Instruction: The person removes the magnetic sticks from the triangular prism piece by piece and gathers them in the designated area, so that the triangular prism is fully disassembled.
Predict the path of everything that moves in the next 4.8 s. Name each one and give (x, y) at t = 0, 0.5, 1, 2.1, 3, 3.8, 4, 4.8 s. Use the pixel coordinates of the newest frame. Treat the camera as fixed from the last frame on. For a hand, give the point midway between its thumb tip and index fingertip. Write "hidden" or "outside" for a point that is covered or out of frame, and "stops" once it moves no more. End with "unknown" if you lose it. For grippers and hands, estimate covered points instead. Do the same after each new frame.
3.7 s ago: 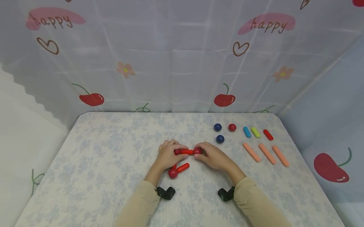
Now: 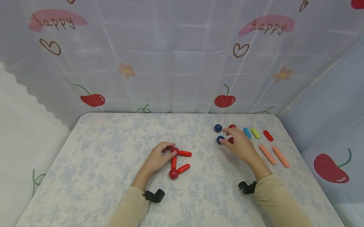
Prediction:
short red magnetic stick: (185, 153) (185, 153) (185, 153) (185, 150) (215, 147) (251, 163) (253, 166) (256, 169)
right hand: (223, 136) (201, 143) (189, 152) (188, 151) (216, 149) (250, 164) (253, 168) (258, 175)

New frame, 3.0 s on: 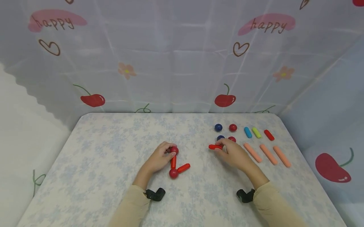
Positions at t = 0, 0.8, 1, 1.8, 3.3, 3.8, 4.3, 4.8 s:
short red magnetic stick: (216, 147) (251, 162) (254, 166) (257, 169) hidden (256, 170) stops
left hand: (178, 150) (178, 150) (178, 150) (178, 149) (177, 169) (177, 174) stops
right hand: (216, 149) (251, 164) (254, 168) (259, 174) (227, 159) (207, 160) (189, 165) (188, 171)

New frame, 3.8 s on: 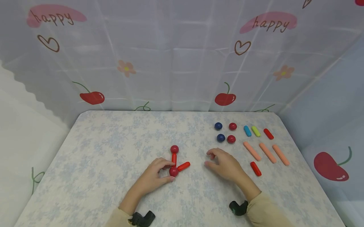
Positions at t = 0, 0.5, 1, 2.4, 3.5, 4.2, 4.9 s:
short red magnetic stick: (184, 166) (184, 167) (184, 167) (184, 170) (185, 170) (205, 165) (263, 164)
right hand: (207, 159) (189, 164) (188, 169) (187, 173) (187, 172) (208, 170) (262, 169)

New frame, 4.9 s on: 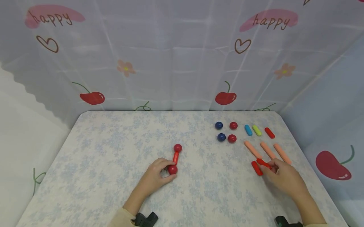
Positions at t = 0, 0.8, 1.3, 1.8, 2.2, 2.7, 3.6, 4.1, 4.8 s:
red magnetic ball: (178, 148) (178, 147) (178, 147) (178, 146) (178, 145) (185, 155) (186, 156) (187, 157) (192, 154)
red magnetic ball: (173, 170) (172, 169) (172, 168) (169, 165) (168, 163) (164, 163) stops
short red magnetic stick: (264, 163) (274, 168) stops
left hand: (177, 171) (177, 170) (176, 169) (173, 163) (175, 158) (172, 160) (178, 159) stops
right hand: (263, 168) (277, 173) (275, 168) (268, 164) (257, 159) (240, 156) (197, 156) (186, 158) (191, 156)

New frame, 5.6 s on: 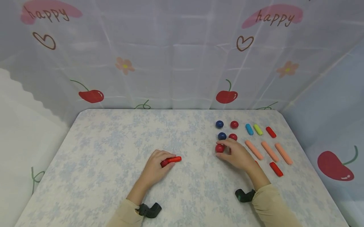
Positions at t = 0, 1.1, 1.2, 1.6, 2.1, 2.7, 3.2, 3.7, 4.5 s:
short red magnetic stick: (175, 160) (174, 159) (175, 159) (176, 159) (177, 159) (177, 158) (178, 158) (183, 157) (218, 151)
left hand: (177, 160) (167, 162) (167, 161) stops
right hand: (218, 149) (213, 145) (207, 146) (184, 157) (179, 160) (179, 160) (179, 159) (184, 158) (218, 153)

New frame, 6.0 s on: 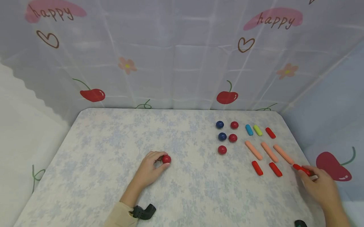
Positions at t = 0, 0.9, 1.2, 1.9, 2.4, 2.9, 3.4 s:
red magnetic ball: hidden (171, 162) (187, 165) (234, 168) (246, 161) stops
right hand: (303, 169) (298, 175) stops

